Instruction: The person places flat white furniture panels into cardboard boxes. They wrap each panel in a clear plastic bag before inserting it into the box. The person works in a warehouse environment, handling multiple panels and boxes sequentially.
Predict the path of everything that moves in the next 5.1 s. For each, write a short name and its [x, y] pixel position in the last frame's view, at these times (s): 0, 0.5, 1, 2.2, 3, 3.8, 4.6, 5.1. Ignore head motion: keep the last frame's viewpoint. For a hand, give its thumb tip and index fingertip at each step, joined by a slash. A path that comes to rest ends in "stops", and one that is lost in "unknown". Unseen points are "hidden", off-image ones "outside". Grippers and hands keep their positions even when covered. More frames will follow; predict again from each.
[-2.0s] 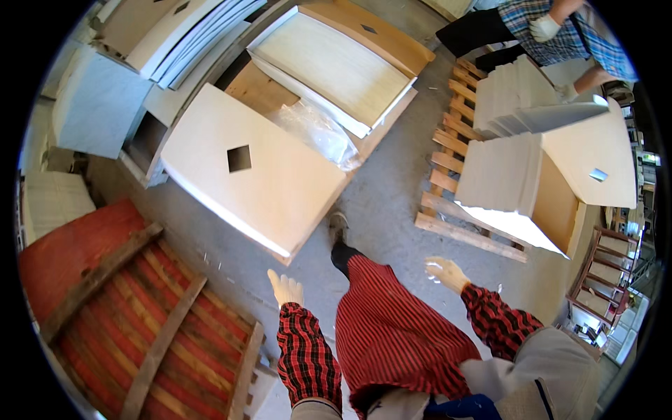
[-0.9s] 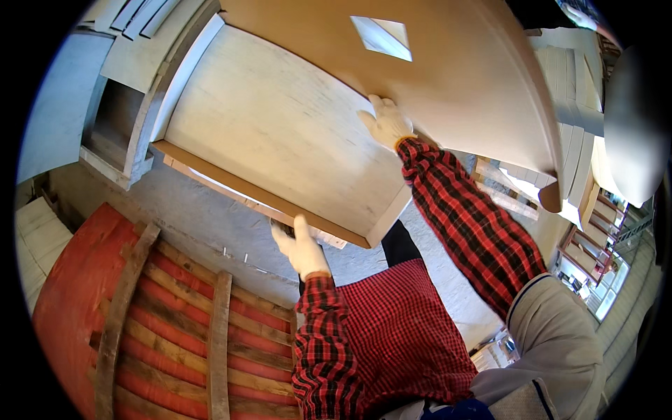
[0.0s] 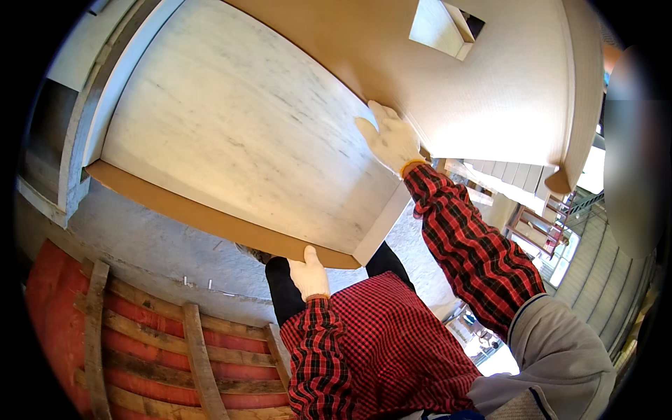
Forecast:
white cardboard box with diamond window: [299, 124] [283, 149] [289, 149] [285, 144] stops
white marble-patterned panel: [252, 131] [241, 153] [239, 157] [366, 335] [497, 307] [554, 273] [540, 227] [539, 196]
left hand: [308, 249]/[295, 242] [325, 252]/[309, 248] [323, 253]/[316, 254] [266, 290]/[270, 267] [485, 318]/[476, 306] [572, 249]/[562, 230] [584, 221]/[568, 202] [554, 183]/[543, 178]
right hand: [357, 124]/[374, 104] [355, 111]/[376, 105] [352, 130]/[371, 114] [491, 384]/[495, 361] [511, 317]/[505, 314] [557, 294]/[552, 295] [526, 268]/[516, 263] [542, 220]/[535, 220]

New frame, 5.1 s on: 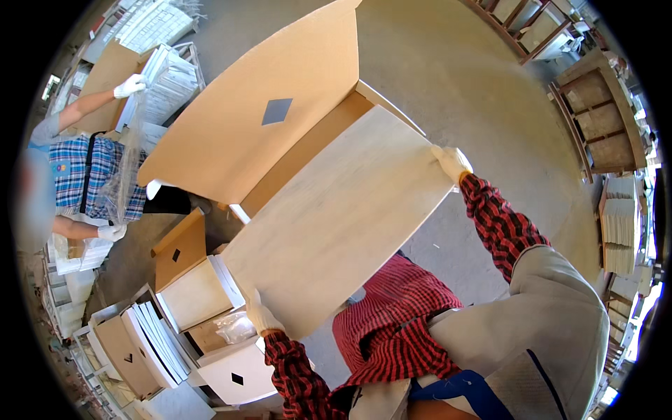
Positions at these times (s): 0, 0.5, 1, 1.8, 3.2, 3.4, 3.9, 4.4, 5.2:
white marble-patterned panel: [336, 215] [330, 180] [335, 174] [335, 170] [351, 194] [352, 202] [353, 207] [357, 216] [322, 199]
white cardboard box with diamond window: [294, 147] [294, 147] [294, 147] [294, 147] [328, 157] [328, 164] [331, 171] [331, 180] [291, 170]
left hand: [251, 291]/[257, 288] [261, 250]/[266, 256] [275, 247]/[259, 254] [285, 278]/[288, 279] [254, 301]/[262, 296] [253, 303]/[264, 297] [274, 307]/[276, 306] [288, 310]/[292, 311] [287, 281]/[288, 282]
right hand: [433, 151]/[432, 163] [416, 123]/[418, 133] [406, 126]/[411, 136] [405, 139]/[400, 135] [428, 135]/[432, 153] [435, 143]/[438, 163] [438, 176]/[444, 180] [418, 148]/[418, 149] [426, 133]/[423, 123]

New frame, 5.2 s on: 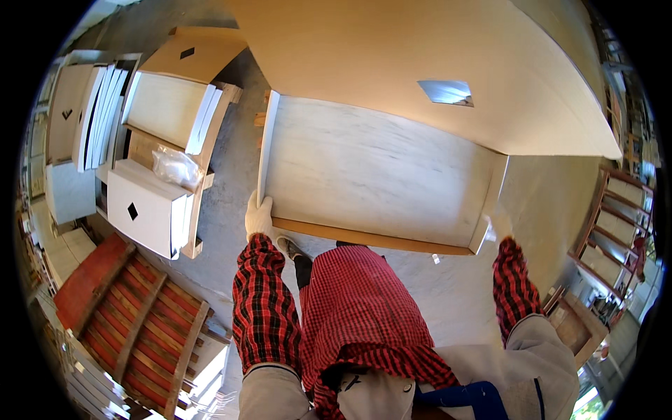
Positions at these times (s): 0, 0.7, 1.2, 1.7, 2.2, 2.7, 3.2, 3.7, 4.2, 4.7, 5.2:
white marble-patterned panel: [376, 171] [372, 162] [376, 158] [405, 146] stops
white cardboard box with diamond window: [388, 126] [381, 124] [367, 125] [334, 85] stops
clear plastic sheet: [176, 167] [176, 167] [176, 167] [176, 167] [176, 167] [176, 167] [171, 166] [159, 173] [141, 194] [121, 250] [149, 290]
left hand: [267, 197]/[264, 195] [270, 195]/[267, 191] [280, 193]/[275, 183] [246, 282]/[252, 278] [181, 269]/[182, 268] [173, 252]/[179, 260] [169, 266]/[172, 273] [162, 195]/[180, 193] [133, 209]/[152, 195] [99, 262]/[100, 252] [153, 307]/[144, 283]
right hand: [483, 215]/[488, 206] [481, 218]/[486, 213] [491, 218]/[493, 217] [368, 273]/[372, 269] [197, 230]/[197, 215] [174, 178]/[173, 162] [164, 161]/[170, 158] [146, 177]/[155, 171] [115, 192]/[123, 192] [133, 263]/[146, 264] [185, 334]/[193, 289]

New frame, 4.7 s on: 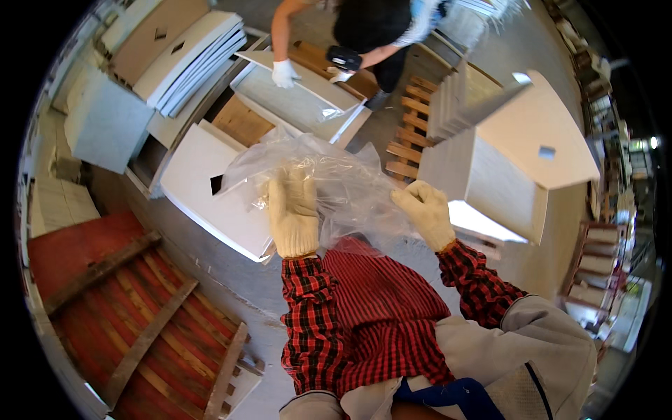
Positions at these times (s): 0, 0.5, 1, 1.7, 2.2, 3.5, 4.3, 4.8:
clear plastic sheet: [320, 189] [454, 232] [541, 209] [542, 267] [523, 256] [483, 264] [458, 275] [500, 242]
clear plastic sheet: hidden hidden hidden hidden hidden hidden [394, 300] [317, 206]
left hand: [271, 185]/[276, 174] [485, 230]/[476, 208] [532, 240]/[520, 228] [540, 269]/[536, 263] [487, 209]/[478, 200] [423, 206]/[420, 205] [300, 260]/[298, 256] [237, 151]/[230, 147]
right hand: [394, 200]/[402, 209] [502, 256]/[498, 225] [561, 223]/[551, 223] [562, 255]/[555, 247] [568, 254]/[563, 247] [535, 273]/[533, 270] [548, 268]/[548, 267] [539, 304]/[538, 305]

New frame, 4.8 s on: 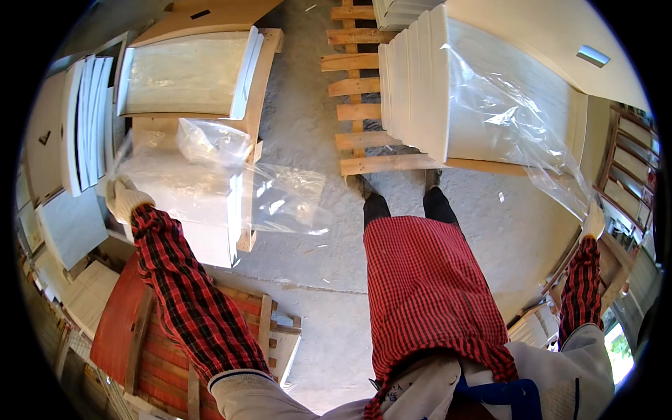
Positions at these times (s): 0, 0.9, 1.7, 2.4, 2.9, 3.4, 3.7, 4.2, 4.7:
clear plastic sheet: [517, 131] [531, 140] [620, 235] [608, 214] [549, 183] [495, 185] [441, 228] [466, 141] [459, 115]
clear plastic sheet: [226, 189] [195, 137] stops
left hand: [114, 181]/[109, 180] [208, 140]/[192, 146] [639, 241]/[631, 211] [617, 237]/[620, 157] [453, 192]/[434, 182] [379, 158]/[379, 160] [367, 248]/[355, 251] [369, 82]/[349, 83] [356, 38]/[340, 30]
right hand: [596, 202]/[593, 203] [605, 222]/[609, 211] unknown

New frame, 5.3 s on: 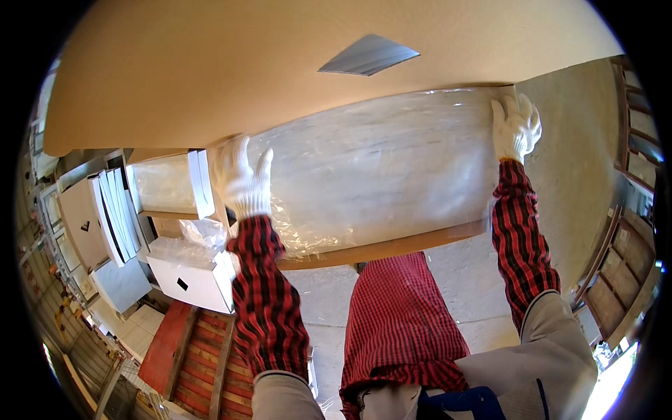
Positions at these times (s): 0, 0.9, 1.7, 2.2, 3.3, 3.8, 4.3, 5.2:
white cardboard box with diamond window: [189, 277] [189, 277] [189, 277] [186, 285] [186, 369] [141, 418] outside hidden
clear plastic sheet: [373, 178] [340, 196] stops
left hand: [267, 151]/[245, 140] [313, 336]/[305, 322] [292, 335]/[292, 334] [231, 311]/[234, 303] [246, 401]/[245, 396] outside outside outside
right hand: [498, 105]/[508, 99] [405, 203]/[408, 182] [228, 298]/[225, 281] [194, 245]/[193, 233] [226, 375]/[218, 364] [165, 412]/[158, 403] unknown

